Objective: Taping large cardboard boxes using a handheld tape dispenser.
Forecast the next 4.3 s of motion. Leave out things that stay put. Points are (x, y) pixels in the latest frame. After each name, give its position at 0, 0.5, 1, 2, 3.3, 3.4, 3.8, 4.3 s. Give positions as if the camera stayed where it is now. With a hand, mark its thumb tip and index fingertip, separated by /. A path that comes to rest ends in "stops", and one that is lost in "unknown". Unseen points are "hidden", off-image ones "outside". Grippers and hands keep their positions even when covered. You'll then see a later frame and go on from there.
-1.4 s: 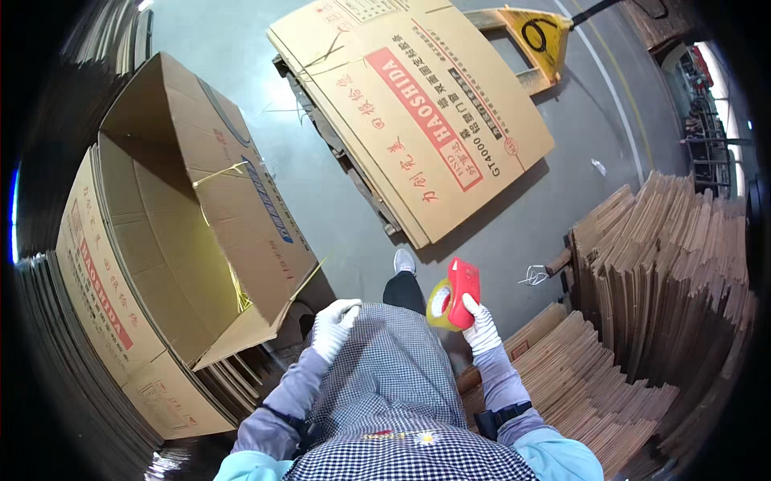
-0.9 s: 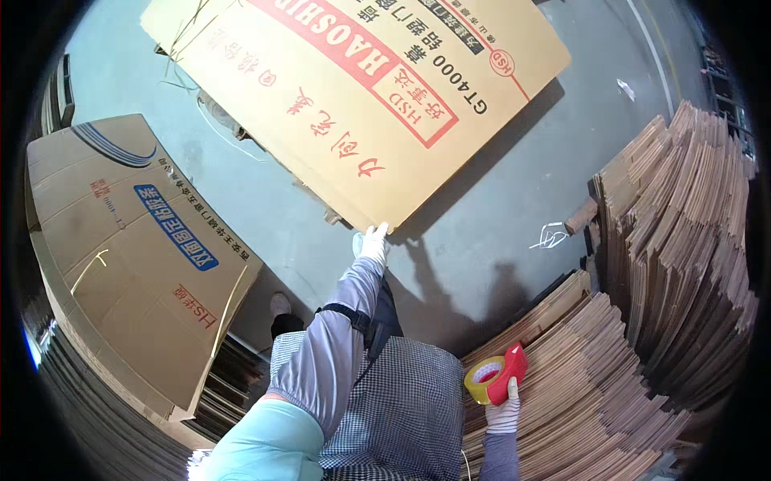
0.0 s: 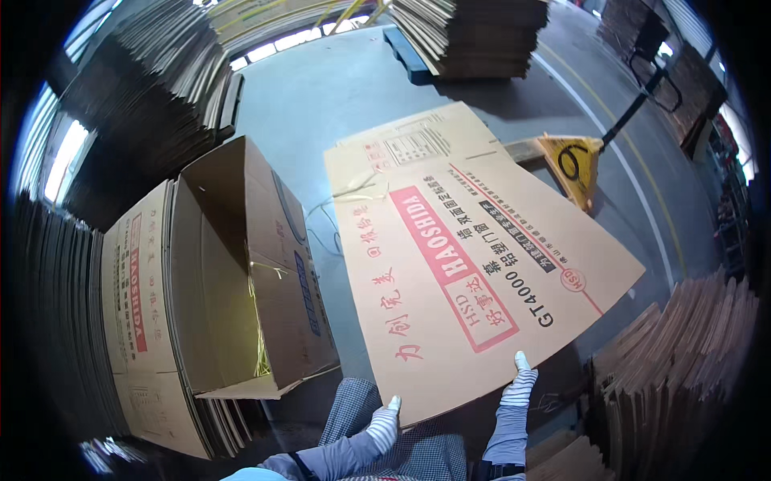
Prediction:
red tape dispenser with yellow tape roll: (459, 471) (476, 267) (335, 370) (296, 336) (423, 244) (429, 241) (472, 355) (438, 380)
flattened HAOSHIDA cardboard box: (458, 253) (450, 89) (270, 260) (236, 268) (278, 278) (278, 273) (294, 269) (266, 270)
left hand: (395, 396)/(405, 401) (421, 345)/(443, 352) (304, 384)/(296, 374) (267, 316)/(289, 310) (224, 299)/(229, 294) (193, 298)/(196, 296) (414, 313)/(411, 282) (403, 350)/(431, 348)
right hand: (518, 353)/(525, 346) (397, 319)/(460, 291) (342, 403)/(338, 377) (323, 368)/(314, 323) (415, 275)/(413, 262) (403, 266)/(409, 256) (482, 340)/(484, 348) (460, 405)/(462, 365)

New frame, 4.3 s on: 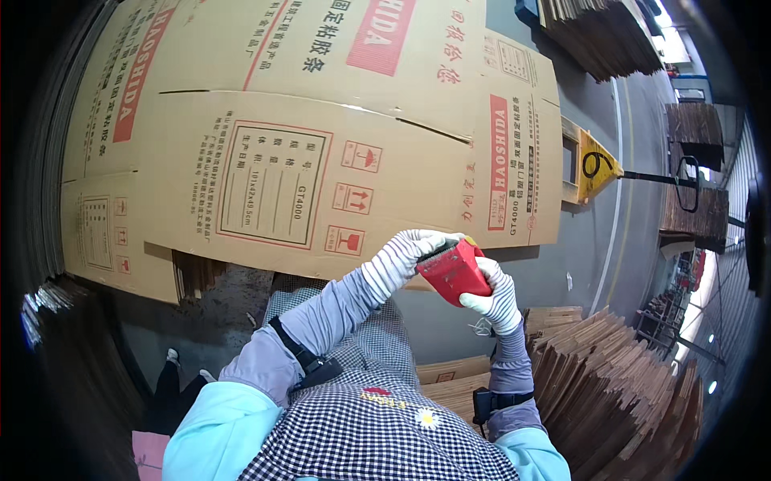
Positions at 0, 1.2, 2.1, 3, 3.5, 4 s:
red tape dispenser with yellow tape roll: (453, 271) (419, 289) (422, 217) (495, 305) hidden hidden
flattened HAOSHIDA cardboard box: (325, 96) (300, 114) (296, 111) (322, 94) (331, 81) (402, 81)
left hand: (442, 234)/(460, 240) (215, 231)/(224, 234) (260, 225)/(226, 230) (237, 200)/(220, 190) (197, 208)/(208, 208) (279, 89)/(243, 58)
right hand: (460, 299)/(470, 265) (414, 293)/(437, 293) (407, 245)/(420, 216) (496, 291)/(497, 296) (425, 247)/(417, 232) (512, 281)/(510, 255)

